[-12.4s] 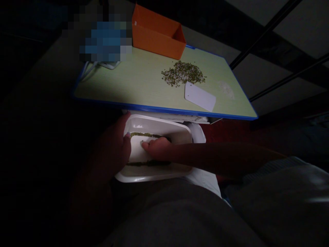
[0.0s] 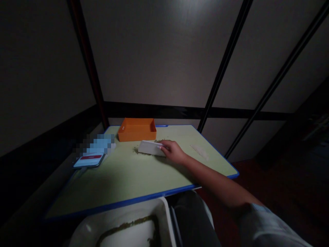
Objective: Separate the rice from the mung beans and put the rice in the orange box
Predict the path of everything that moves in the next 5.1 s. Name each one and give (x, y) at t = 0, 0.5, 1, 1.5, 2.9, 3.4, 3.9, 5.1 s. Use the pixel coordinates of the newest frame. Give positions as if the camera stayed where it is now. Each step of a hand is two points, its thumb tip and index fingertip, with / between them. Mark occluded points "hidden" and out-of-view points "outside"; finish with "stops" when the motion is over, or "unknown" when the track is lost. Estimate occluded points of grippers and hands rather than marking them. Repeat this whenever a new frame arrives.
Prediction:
white plastic tub: hidden hidden outside outside (153, 150) (153, 137) (154, 137) (155, 126)
flat white scraper: (152, 148) (181, 156) (171, 164) (185, 243) (181, 132) (186, 125) (185, 128) (180, 113)
batch of green mung beans: hidden hidden outside outside (164, 155) (165, 138) (160, 162) (157, 178)
right hand: (159, 148)/(155, 148) (191, 155)/(189, 156) (183, 164)/(182, 163) (199, 246)/(195, 237) (192, 132)/(191, 134) (191, 127)/(189, 128) (190, 131)/(188, 132) (189, 112)/(189, 117)

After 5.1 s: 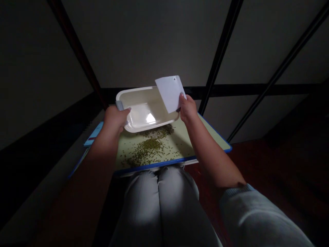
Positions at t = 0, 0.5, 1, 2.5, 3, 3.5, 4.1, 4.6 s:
white plastic tub: (147, 108) (147, 110) (149, 106) (124, 107) (130, 102) (146, 103) (159, 101) (166, 93)
flat white scraper: (171, 93) (171, 96) (172, 96) (107, 127) (116, 122) (158, 97) (170, 96) (194, 81)
right hand: (180, 91)/(180, 97) (180, 92)/(180, 98) (182, 91)/(184, 98) (120, 131)/(118, 129) (135, 128)/(127, 127) (166, 103)/(164, 102) (180, 103)/(177, 100) (213, 98)/(208, 95)

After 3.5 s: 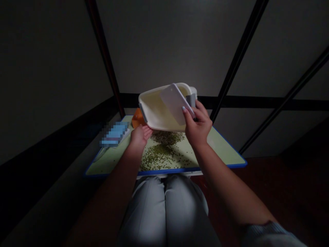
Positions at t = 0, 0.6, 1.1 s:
white plastic tub: (166, 108) (178, 107) (189, 100)
flat white scraper: (177, 103) (189, 103) (219, 91)
right hand: (185, 110)/(182, 108) (198, 110)/(195, 107) (238, 107)/(232, 104)

